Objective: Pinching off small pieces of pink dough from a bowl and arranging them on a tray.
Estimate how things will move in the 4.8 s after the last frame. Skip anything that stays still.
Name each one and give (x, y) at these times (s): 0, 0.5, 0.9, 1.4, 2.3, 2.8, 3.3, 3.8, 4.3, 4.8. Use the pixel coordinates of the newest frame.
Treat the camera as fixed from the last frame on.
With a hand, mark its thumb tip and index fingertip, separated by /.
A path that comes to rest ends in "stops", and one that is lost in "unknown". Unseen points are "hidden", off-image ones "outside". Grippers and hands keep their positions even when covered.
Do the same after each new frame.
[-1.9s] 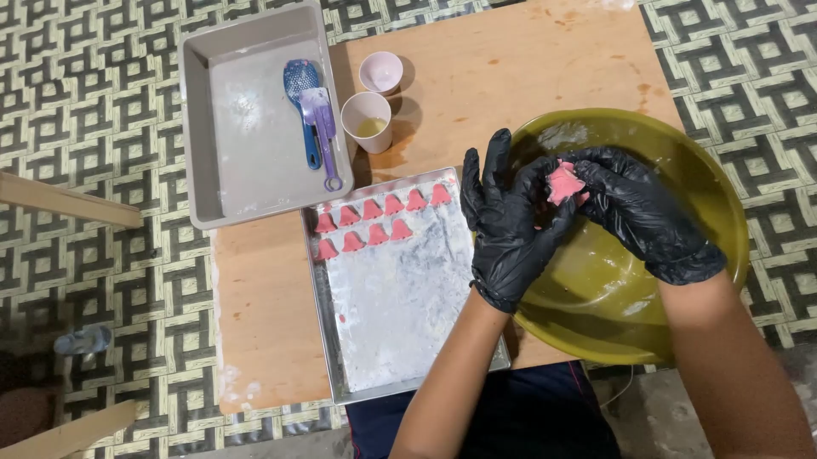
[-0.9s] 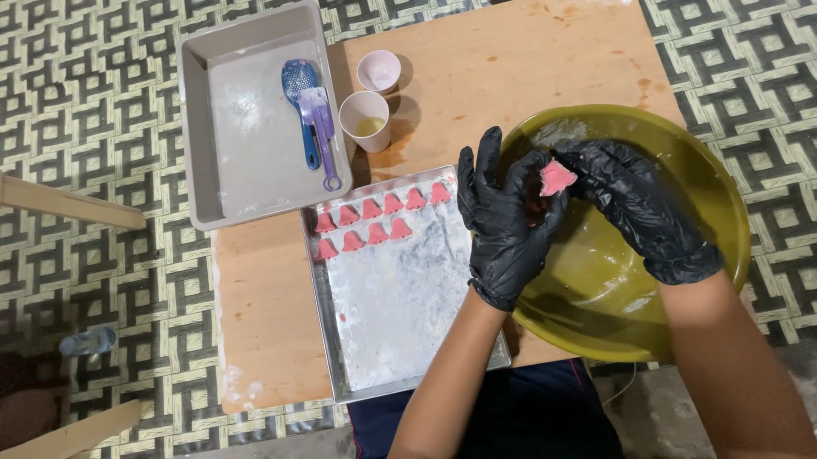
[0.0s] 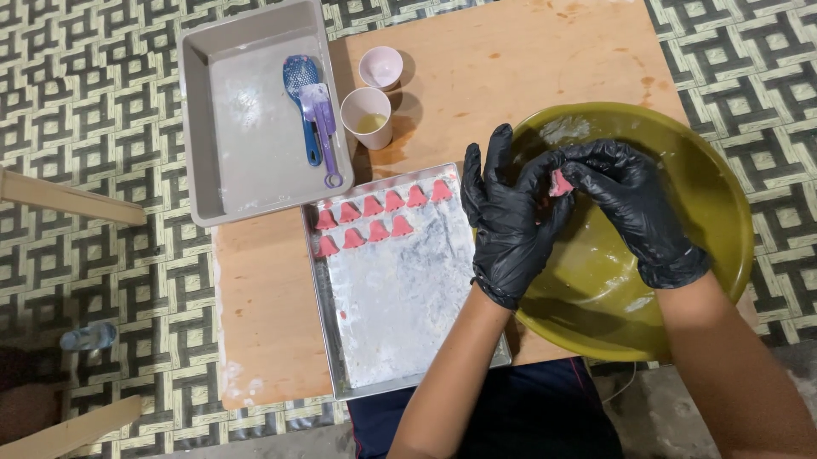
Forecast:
bell-shaped metal cookie cutter: (558, 186) (558, 186) (557, 185) (559, 185) (561, 191) (563, 191) (565, 191) (461, 222) (450, 312) (459, 315)
left hand: (567, 196)/(548, 154) (565, 199)/(548, 155) (568, 196)/(550, 154) (567, 196)/(548, 154) (573, 206)/(556, 158) (576, 212)/(556, 162) (571, 206)/(555, 159) (471, 237)/(400, 200) (459, 321)/(440, 294) (467, 332)/(449, 297)
right hand: (577, 179)/(567, 159) (573, 180)/(565, 160) (570, 181)/(555, 170) (581, 177)/(564, 166) (576, 192)/(562, 170) (578, 193)/(563, 173) (585, 198)/(564, 171) (594, 181)/(578, 157) (581, 179)/(571, 157) (575, 190)/(565, 166)

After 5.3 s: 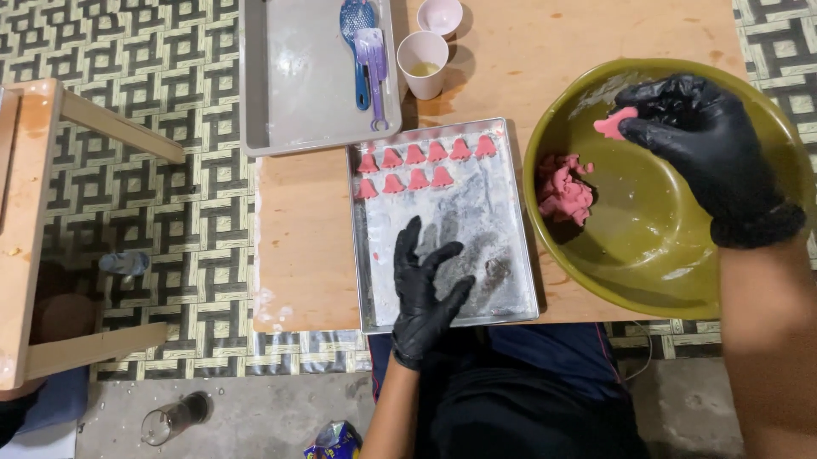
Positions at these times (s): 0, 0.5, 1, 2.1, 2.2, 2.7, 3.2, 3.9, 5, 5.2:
bell-shaped pink dough piece: (614, 124) (456, 197) (462, 180) (474, 171) stops
lump of pink dough: (564, 190) (564, 190) (564, 190) (564, 190) (564, 190) (564, 190) (547, 200) (558, 193) (565, 180) (583, 162)
left hand: (474, 283)/(459, 248) (406, 263)/(388, 239) (415, 264)/(393, 242) (420, 266)/(394, 241) (418, 266)/(391, 242) (540, 236)/(513, 189) (562, 224)/(530, 184) (561, 216)/(528, 182) (543, 236)/(523, 194) (546, 234)/(524, 193)
right hand: (630, 137)/(627, 109) (456, 200)/(457, 189) (466, 181)/(462, 169) (437, 215)/(434, 187) (437, 265)/(436, 229) (593, 168)/(607, 134) (542, 205)/(560, 160) (546, 221)/(551, 209) (566, 202)/(568, 186) (577, 179)/(564, 165)

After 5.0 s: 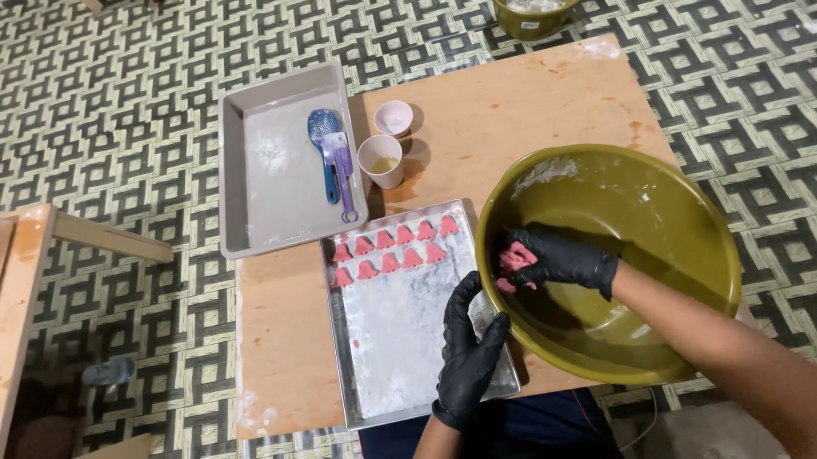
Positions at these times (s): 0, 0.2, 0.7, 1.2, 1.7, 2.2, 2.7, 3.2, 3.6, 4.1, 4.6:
lump of pink dough: (517, 259) (525, 247) (516, 265) (506, 271) (508, 274) (527, 283) (518, 279) (526, 241) (528, 245) (522, 264) (530, 253)
left hand: (500, 323)/(476, 281) (501, 322)/(476, 280) (500, 318)/(476, 278) (499, 319)/(473, 280) (501, 318)/(475, 280) (504, 323)/(476, 283) (513, 308)/(482, 272) (513, 308)/(482, 272) (510, 323)/(481, 282) (517, 308)/(486, 273) (514, 305)/(483, 271)
right hand: (523, 277)/(523, 262) (524, 261)/(512, 246) (540, 270)/(525, 206) (513, 267)/(516, 262) (532, 306)/(514, 290) (570, 260)/(557, 228) (520, 293)/(509, 267) (541, 263)/(533, 228) (557, 238)/(553, 209) (522, 265)/(526, 262) (541, 250)/(538, 238)

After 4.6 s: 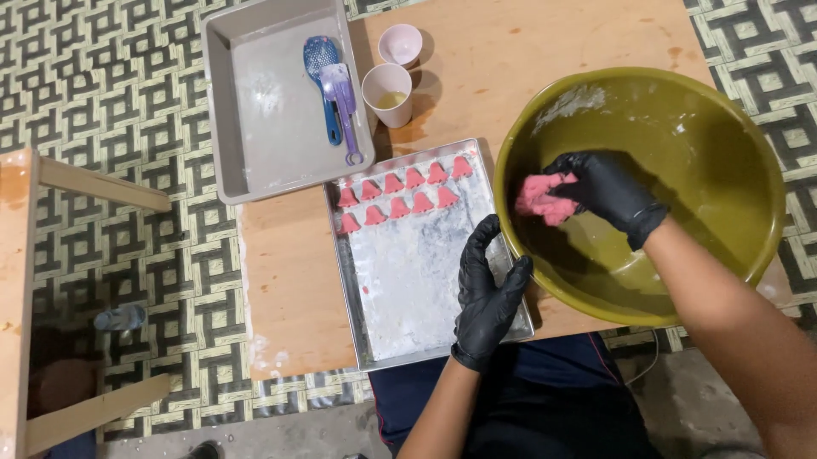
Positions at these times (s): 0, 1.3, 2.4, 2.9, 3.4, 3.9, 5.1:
lump of pink dough: (546, 196) (548, 212) (557, 209) (545, 203) (553, 188) (530, 210) (524, 227)
left hand: (531, 247)/(497, 214) (530, 250)/(498, 215) (526, 264)/(497, 224) (524, 267)/(496, 225) (526, 269)/(498, 227) (529, 253)/(500, 223) (528, 254)/(494, 226)
right hand: (558, 193)/(555, 181) (538, 209)/(541, 192) (575, 201)/(562, 161) (560, 221)/(552, 216) (566, 208)/(557, 164) (536, 219)/(535, 190) (524, 238)/(521, 219)

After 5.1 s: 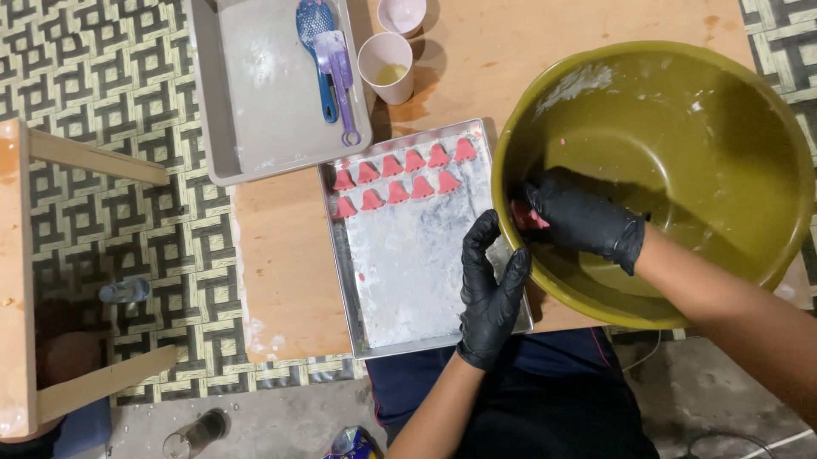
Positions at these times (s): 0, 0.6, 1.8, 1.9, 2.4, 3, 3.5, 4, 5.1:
lump of pink dough: (529, 214) (542, 174) (562, 180) (552, 164) (532, 217) (557, 160) (534, 207) (559, 185) (563, 191)
left hand: (530, 245)/(496, 214) (523, 253)/(495, 214) (521, 250)/(497, 212) (520, 250)/(496, 212) (517, 248)/(491, 210) (518, 250)/(492, 212) (520, 249)/(494, 210) (518, 252)/(496, 215) (517, 228)/(489, 199)
right hand: (528, 226)/(526, 206) (572, 164)/(562, 130) (556, 199)/(555, 203) (576, 176)/(552, 157) (534, 228)/(534, 217) (562, 159)/(547, 135) (536, 216)/(526, 179) (559, 200)/(564, 213) (562, 194)/(555, 164)

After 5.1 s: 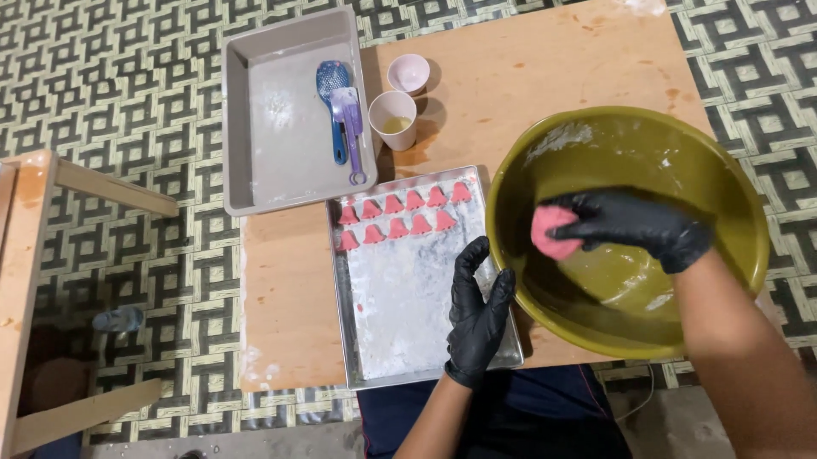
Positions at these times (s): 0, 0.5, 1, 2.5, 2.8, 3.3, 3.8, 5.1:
lump of pink dough: (555, 231) (563, 222) (572, 213) (536, 206) (537, 231) (565, 221) (527, 235) (535, 239)
right hand: (554, 233)/(548, 206) (526, 253)/(520, 244) (558, 219)/(575, 232) (553, 206)/(559, 171) (536, 247)/(536, 236) (574, 229)/(561, 203) (533, 248)/(527, 230) (540, 259)/(531, 232)

